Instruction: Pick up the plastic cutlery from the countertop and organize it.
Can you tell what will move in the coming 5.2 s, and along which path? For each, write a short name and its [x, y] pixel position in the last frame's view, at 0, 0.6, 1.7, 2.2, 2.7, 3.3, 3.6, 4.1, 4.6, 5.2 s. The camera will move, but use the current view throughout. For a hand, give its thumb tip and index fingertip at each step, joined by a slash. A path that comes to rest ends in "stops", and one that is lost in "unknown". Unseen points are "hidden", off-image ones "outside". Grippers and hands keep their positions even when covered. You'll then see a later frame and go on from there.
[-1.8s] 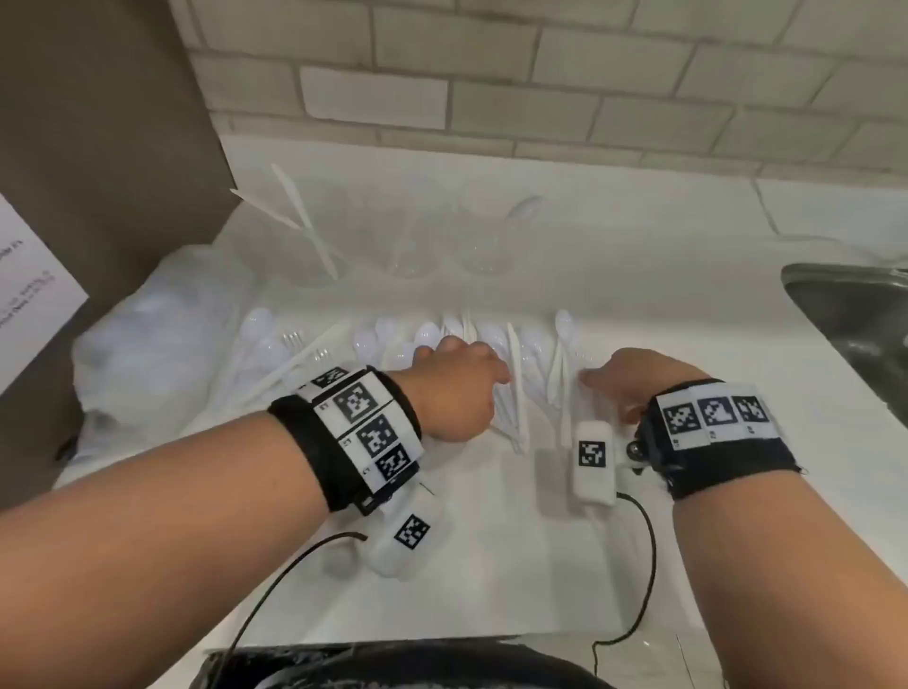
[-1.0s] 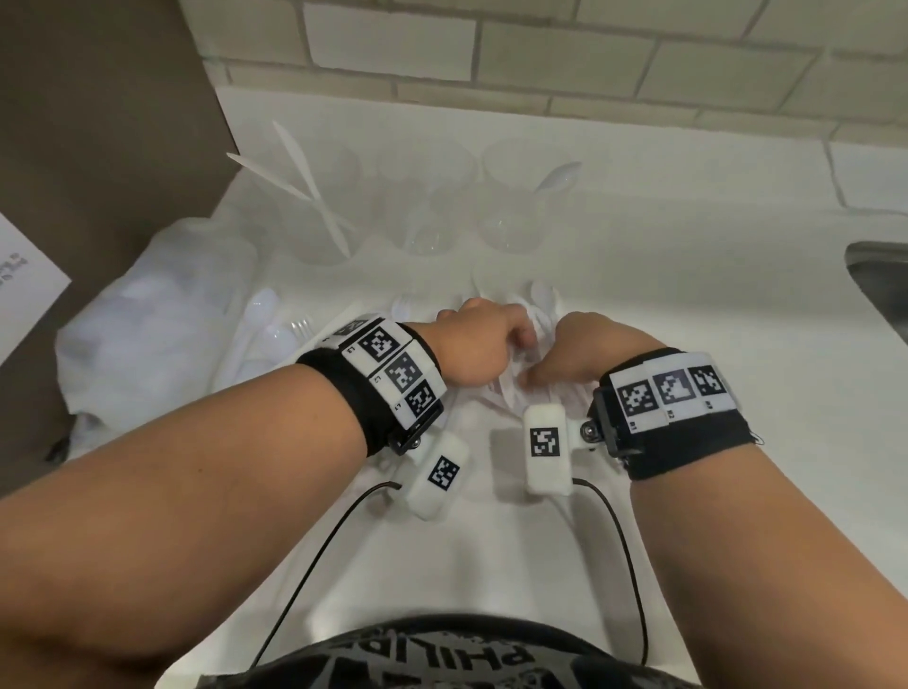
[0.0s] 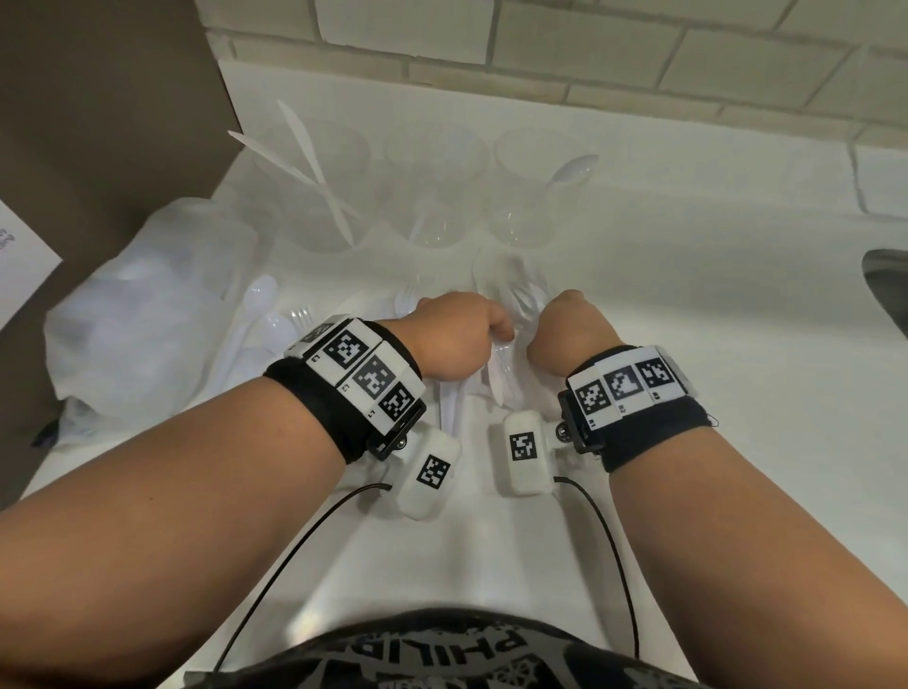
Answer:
bunch of white plastic cutlery: [516, 324] [516, 126] [346, 124] [298, 166] [270, 165] [240, 147] [193, 156] [214, 184] [221, 170] [239, 161]
bunch of white plastic knives: hidden hidden hidden hidden hidden hidden [215, 143] [324, 134] [327, 90] [298, 64]
left hand: [464, 337]/[512, 336] [451, 264]/[503, 327] [274, 191]/[352, 197] [322, 95]/[303, 64] [287, 123]/[244, 56] [293, 151]/[312, 157] [230, 140]/[264, 156] [262, 178]/[283, 185] [264, 177]/[266, 194] [276, 178]/[264, 178]
right hand: [551, 335]/[566, 315] [470, 192]/[484, 152] [285, 188]/[294, 176] [283, 255]/[286, 242] [261, 282]/[275, 252] [247, 270]/[250, 270] [227, 69]/[268, 121] [307, 39]/[301, 56] [310, 21]/[296, 48] [228, 62]/[228, 60]

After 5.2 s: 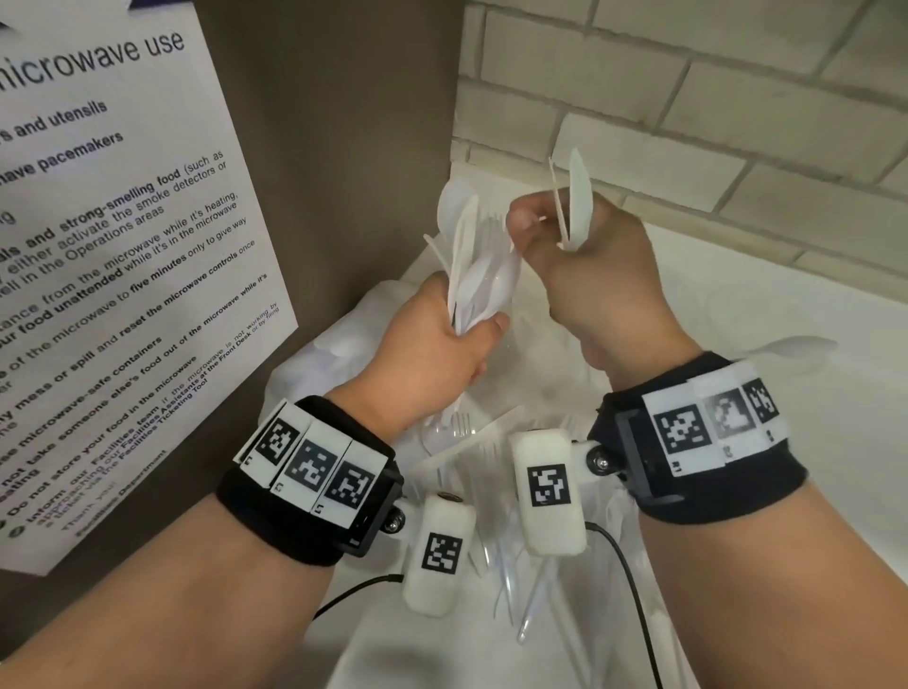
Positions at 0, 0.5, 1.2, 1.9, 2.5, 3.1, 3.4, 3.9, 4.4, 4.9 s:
bunch of white plastic cutlery: [472, 284] [491, 293] [483, 296] [493, 291] [428, 267] [467, 274] [487, 279] [488, 293] [500, 296] [512, 297]
bunch of white plastic knives: [573, 227] [560, 201] [634, 131] [580, 184] [562, 184] hidden hidden hidden hidden hidden
bunch of white plastic forks: hidden hidden hidden hidden hidden hidden hidden [508, 257] [519, 258] [545, 240]
left hand: [502, 309]/[485, 299] [521, 325]/[495, 308] [511, 325]/[489, 315] [518, 316]/[494, 314] [454, 283]/[448, 292] [495, 295]/[488, 296] [507, 299]/[510, 278] [511, 307]/[512, 293] [513, 308]/[525, 315] [525, 319]/[532, 330]
right hand: [509, 214]/[509, 212] [485, 217]/[515, 226] [607, 49]/[589, 92] [518, 170]/[524, 193] [535, 145]/[542, 144] [536, 173]/[531, 170] [496, 232]/[504, 221] [501, 258]/[496, 249] [534, 222]/[510, 214] [546, 187]/[546, 207]

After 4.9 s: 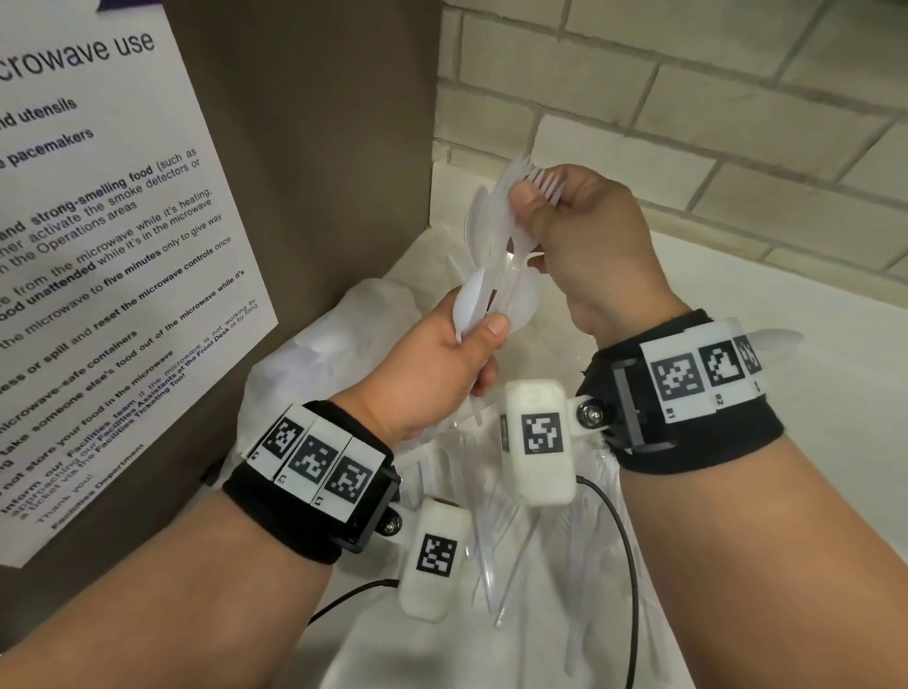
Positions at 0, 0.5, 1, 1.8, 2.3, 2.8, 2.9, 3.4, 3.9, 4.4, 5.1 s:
bunch of white plastic cutlery: [485, 291] [476, 297] [478, 299] [480, 291] [493, 288] [493, 294] [499, 290] [515, 307] [563, 328] [654, 333] [718, 341]
bunch of white plastic forks: [514, 234] [509, 240] [602, 178] [526, 195] [584, 149] [677, 191] [675, 198] [599, 309] stops
left hand: [499, 313]/[505, 323] [500, 313]/[511, 316] [494, 320]/[511, 318] [490, 305]/[488, 280] [508, 314]/[511, 309] [516, 302]/[517, 308] [522, 295]/[526, 311] [538, 297]/[557, 309] [621, 385]/[610, 337] [684, 332]/[637, 328] [543, 516]/[558, 456]
right hand: [517, 184]/[516, 204] [521, 198]/[523, 210] [655, 98]/[645, 104] [483, 190]/[489, 179] [544, 127]/[559, 132] [671, 156]/[698, 113] [661, 175]/[681, 148] [634, 196]/[641, 191] [538, 318]/[566, 236] [648, 286]/[688, 242] [727, 269]/[753, 252]

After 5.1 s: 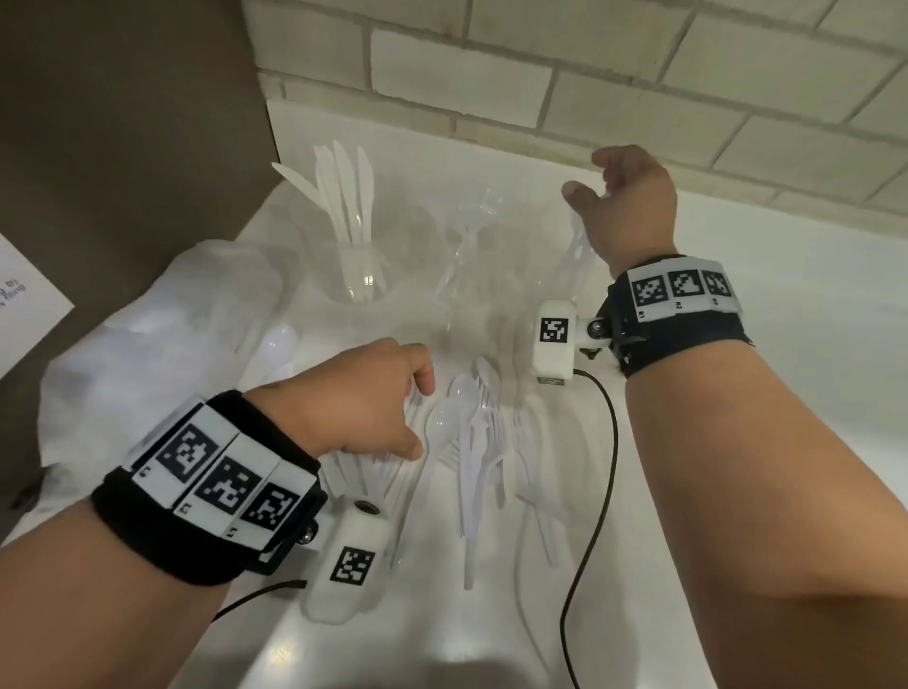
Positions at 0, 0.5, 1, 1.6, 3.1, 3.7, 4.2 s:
bunch of mixed white plastic cutlery: [461, 448] [471, 435] [466, 430] [469, 435] [464, 431] [450, 408] [442, 390]
left hand: [427, 452]/[435, 391] [499, 516]/[463, 438] [476, 459]/[451, 429] [477, 459]/[443, 414] [414, 466]/[407, 395] [411, 432]/[439, 408] [405, 401]/[431, 397]
right hand: [571, 179]/[593, 159] [497, 343]/[536, 375] [533, 313]/[551, 340] [485, 525]/[530, 481] [536, 439]/[549, 444] [411, 453]/[482, 414] [454, 422]/[473, 391]

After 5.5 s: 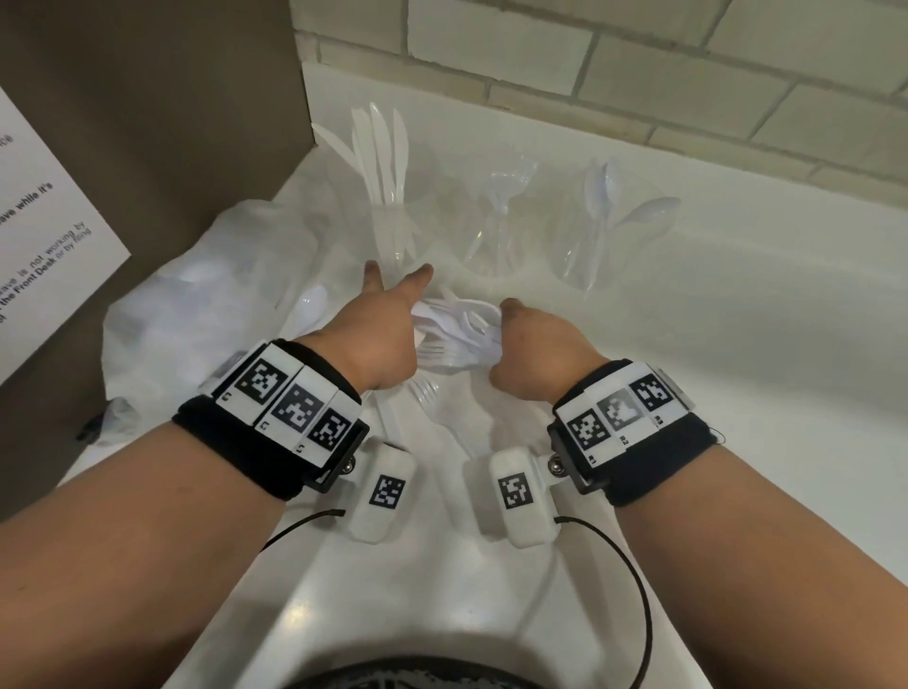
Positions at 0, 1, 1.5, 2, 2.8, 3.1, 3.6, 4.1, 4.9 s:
bunch of mixed white plastic cutlery: [465, 334] [455, 95] [448, 112] [392, 173] [409, 119] [404, 127] [352, 152] [333, 135] [369, 200]
left hand: [384, 354]/[425, 259] [409, 230]/[443, 214] [356, 190]/[430, 208] [386, 24]/outside [375, 183]/[432, 180] [320, 173]/[399, 167] [409, 170]/[407, 168] [391, 145]/[413, 166] [408, 238]/[385, 258]
right hand: [508, 357]/[504, 327] [378, 168]/[388, 142] [371, 190]/[373, 158] [382, 268]/[381, 254] [329, 155]/[337, 122] [330, 164]/[334, 157] [346, 258]/[334, 238] [317, 282]/[335, 292] outside

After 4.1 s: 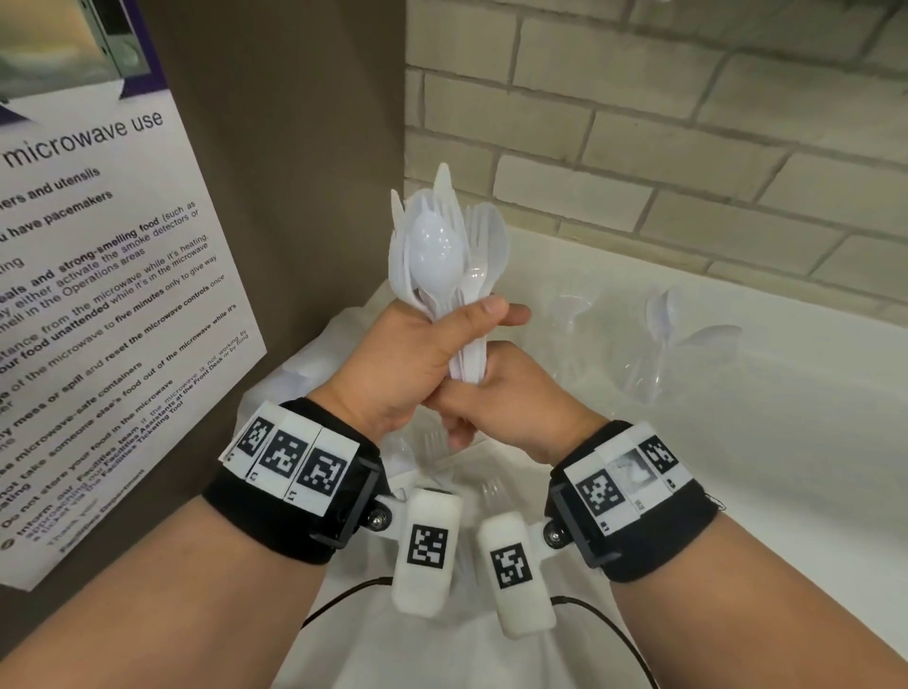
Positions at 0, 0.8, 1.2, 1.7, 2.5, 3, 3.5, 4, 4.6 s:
bunch of mixed white plastic cutlery: [450, 284] [467, 329] [469, 339] [451, 331] [473, 344] [475, 350] [482, 345] [411, 331] [399, 321]
few white plastic knives: hidden [513, 239] [612, 183] [507, 270] [534, 225] [515, 258] [532, 225] [546, 161] [448, 263]
left hand: [498, 298]/[508, 307] [496, 361]/[476, 376] [483, 367]/[481, 361] [468, 343]/[454, 324] [466, 365]/[458, 349] [471, 375]/[463, 351] [481, 368]/[470, 345] [443, 327]/[453, 350] [428, 319]/[443, 330]
right hand: [418, 393]/[434, 404] [536, 198]/[531, 209] [633, 117]/[608, 152] [469, 304]/[462, 290] [481, 252]/[492, 253] [473, 291]/[471, 294] [493, 249]/[482, 263] [534, 139]/[519, 136] [478, 218]/[492, 189]

